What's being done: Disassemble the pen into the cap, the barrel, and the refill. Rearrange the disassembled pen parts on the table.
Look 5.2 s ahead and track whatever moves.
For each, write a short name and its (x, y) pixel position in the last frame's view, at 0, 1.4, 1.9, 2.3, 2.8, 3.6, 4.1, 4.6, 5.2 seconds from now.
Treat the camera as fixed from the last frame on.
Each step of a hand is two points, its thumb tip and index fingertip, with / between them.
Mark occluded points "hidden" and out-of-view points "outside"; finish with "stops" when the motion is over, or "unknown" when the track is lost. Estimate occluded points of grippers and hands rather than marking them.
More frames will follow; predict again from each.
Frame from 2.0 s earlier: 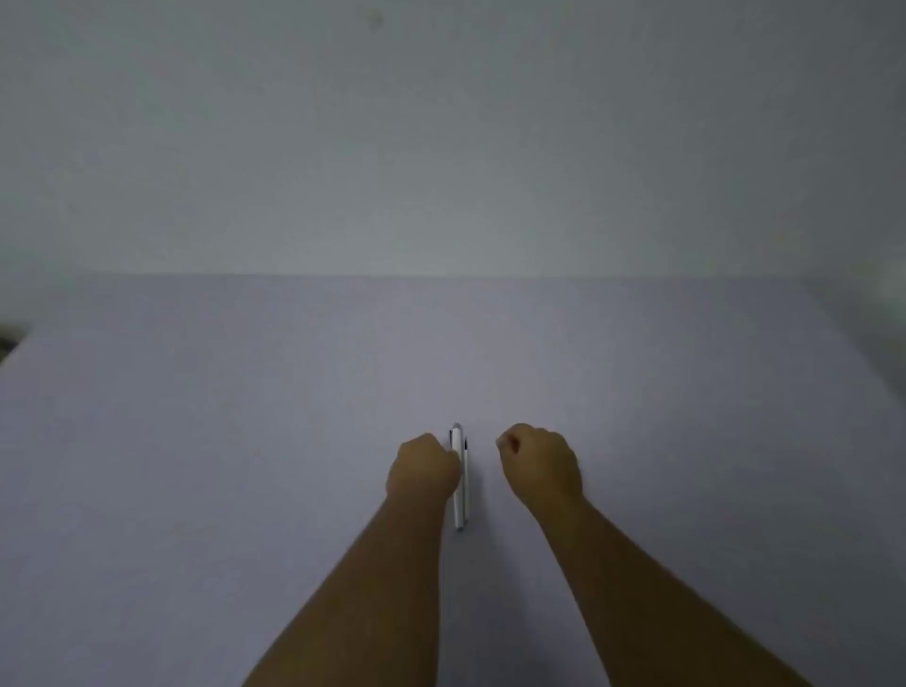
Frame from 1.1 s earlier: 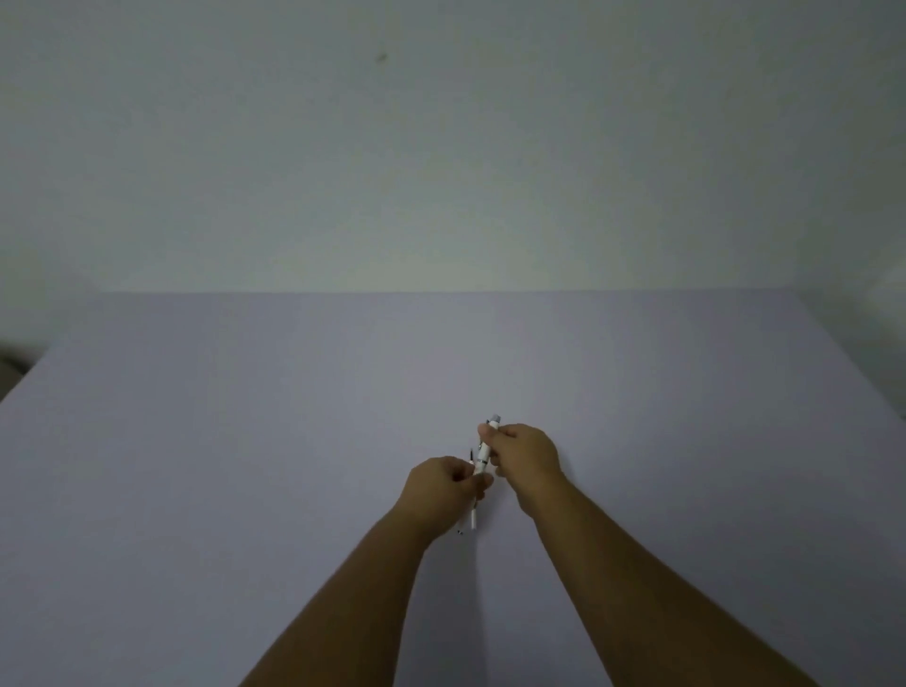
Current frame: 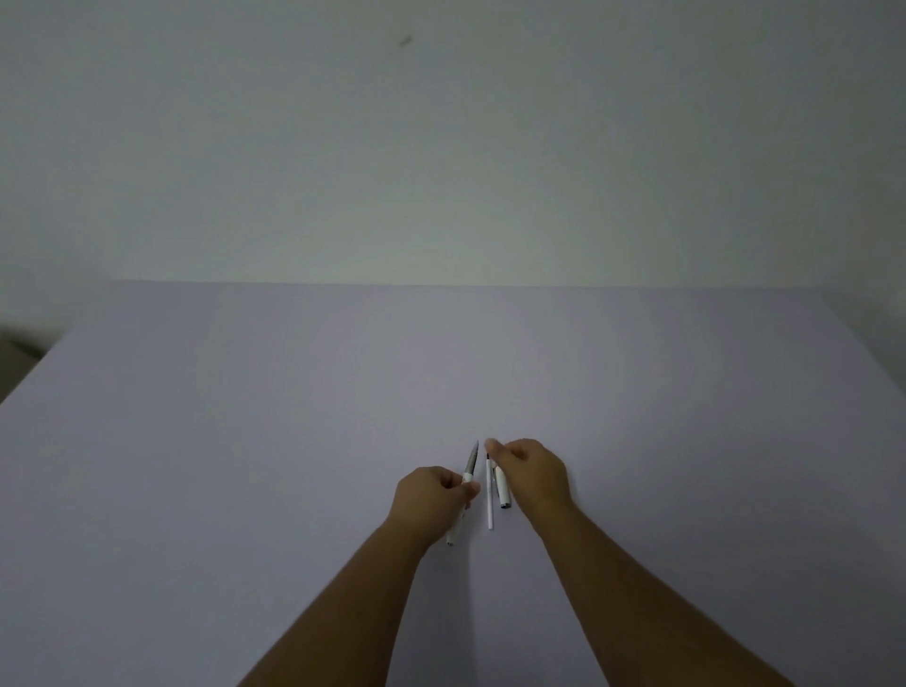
white pen barrel: (457, 511) (484, 486) (493, 480) (495, 476) (495, 476) (493, 475) (475, 495) (465, 503) (479, 503)
silver pen tip section: (471, 458) (503, 479) (513, 477) (512, 470) (524, 466) (533, 420) (526, 457) (512, 480) (510, 487)
clear refill with dark ink: hidden hidden hidden hidden hidden (521, 452) (489, 434) (469, 443) (495, 441)
left hand: (474, 479)/(470, 502) (487, 475)/(473, 498) (496, 471)/(486, 483) (496, 466)/(484, 482) (497, 465)/(486, 482) (506, 459)/(512, 454) (481, 454)/(491, 452) (466, 466)/(473, 464) (486, 463)/(491, 459)
right hand: (487, 441)/(499, 462) (501, 473)/(502, 472) (513, 478)/(513, 472) (506, 466)/(509, 469) (509, 472)/(507, 455) (523, 422)/(518, 413) (524, 466)/(520, 464) (514, 486)/(514, 498) (488, 444)/(489, 454)

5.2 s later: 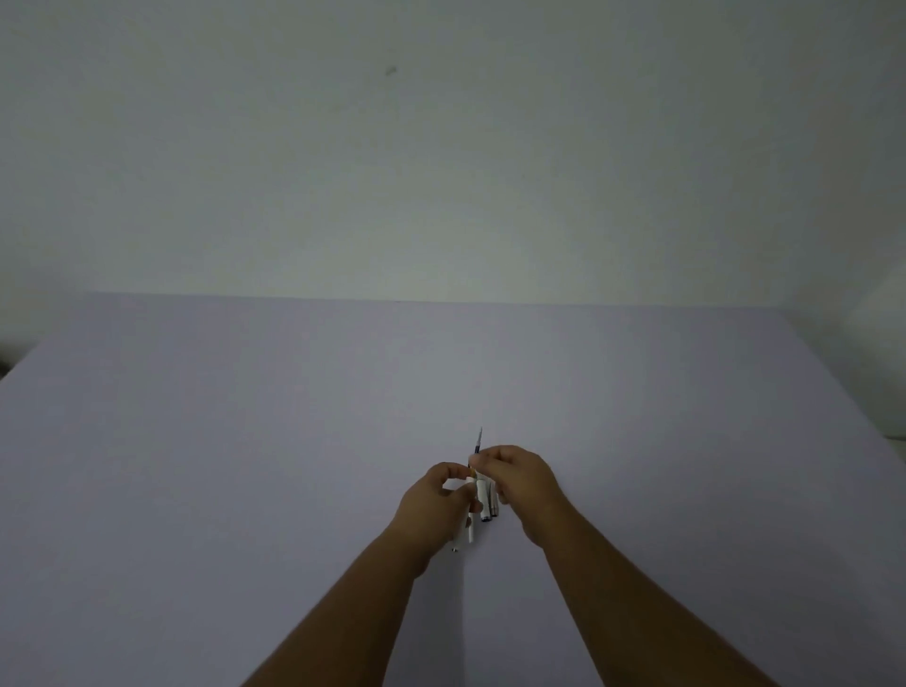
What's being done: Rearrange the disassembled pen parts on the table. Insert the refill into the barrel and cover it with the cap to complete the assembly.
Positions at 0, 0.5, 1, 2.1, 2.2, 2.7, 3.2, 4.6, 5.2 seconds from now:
white pen barrel: (462, 516) (449, 526) (444, 521) (426, 493) (432, 495) (448, 507) (432, 522) (451, 511) (467, 500)
silver pen tip section: (494, 501) (494, 501) (494, 501) (494, 501) (494, 501) (494, 501) (494, 501) (491, 452) (483, 483)
white refill with black tip: (470, 521) (470, 521) (470, 521) (458, 448) (460, 450) (460, 474) (444, 482) (464, 491) hidden
clear refill with dark ink: (477, 453) (506, 503) (499, 506) stops
left hand: (468, 476)/(474, 472) (459, 505)/(449, 481) (454, 502)/(449, 490) (429, 495)/(435, 486) (436, 494)/(440, 486) (459, 493)/(459, 470) (445, 502)/(446, 482) (455, 515)/(464, 497) (471, 503)/(469, 500)
right hand: (471, 457)/(471, 467) (497, 487)/(509, 507) (502, 484)/(514, 500) (477, 405)/(474, 422) (482, 408)/(475, 423) (466, 443)/(468, 451) (501, 482)/(495, 486) (503, 441)/(493, 442) (487, 464)/(491, 473)

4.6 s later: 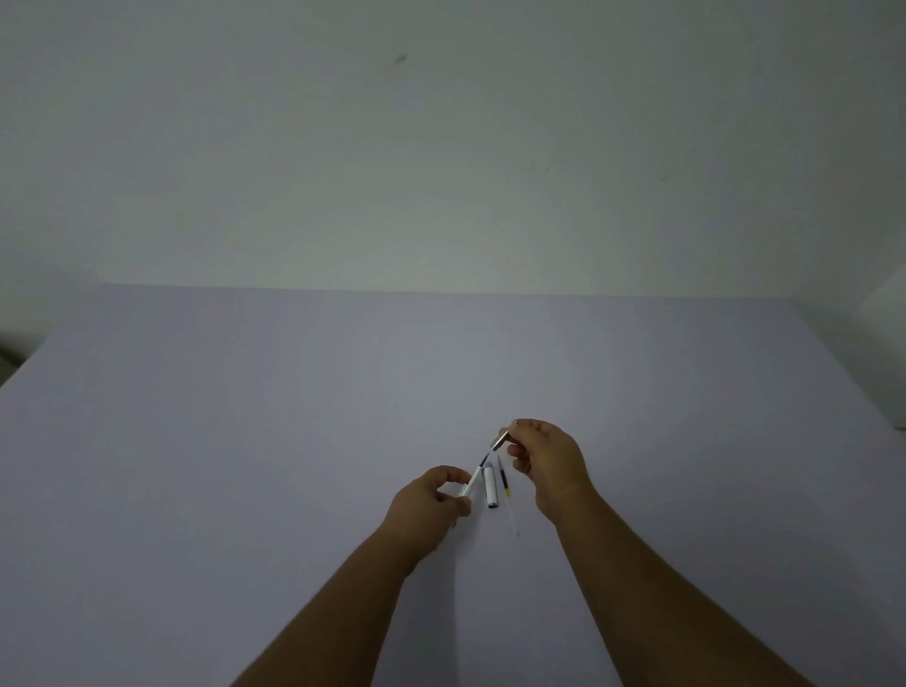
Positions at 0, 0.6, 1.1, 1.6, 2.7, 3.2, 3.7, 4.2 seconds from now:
white pen barrel: (462, 497) (478, 486) (501, 461) (514, 451) (516, 462) (524, 454) (521, 445) (518, 439)
silver pen tip section: (501, 439) (494, 470) (522, 455) (548, 442) (543, 457) (548, 449) (557, 426) (546, 424)
left hand: (466, 501)/(474, 483) (481, 488)/(480, 486) (499, 465)/(502, 466) (512, 451)/(513, 453) (518, 457)/(517, 460) (525, 452)/(523, 454) (522, 446)/(528, 448) (518, 442)/(524, 444)
right hand: (512, 429)/(503, 430) (497, 451)/(502, 460) (515, 430)/(526, 458) (540, 443)/(537, 440) (538, 443)/(538, 448) (538, 428)/(542, 452) (537, 423)/(532, 428) (536, 411)/(531, 420)

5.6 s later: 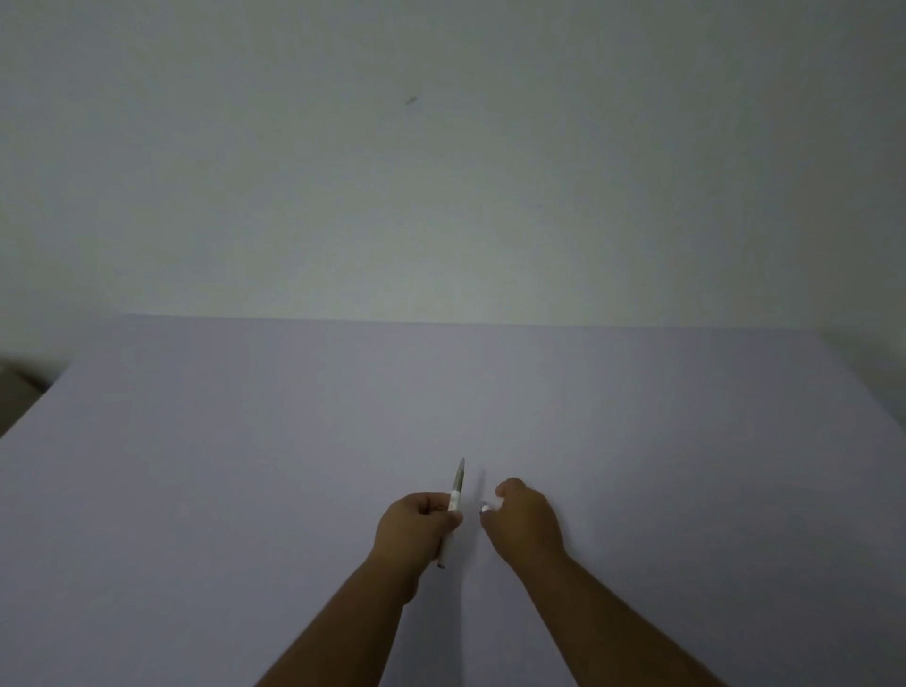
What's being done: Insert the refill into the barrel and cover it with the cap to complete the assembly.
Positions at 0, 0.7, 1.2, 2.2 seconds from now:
white pen barrel: (447, 530) (474, 536) (481, 546) (486, 563)
white pen cap: (490, 506) (504, 447) (496, 477) (483, 504)
silver pen tip section: (459, 475) (490, 484) hidden hidden
left hand: (454, 515)/(459, 508) (488, 521)/(488, 511) (491, 528)/(492, 521) (490, 540)/(478, 533)
right hand: (487, 503)/(497, 496) (508, 440)/(498, 438) (497, 469)/(489, 474) (518, 535)/(519, 535)

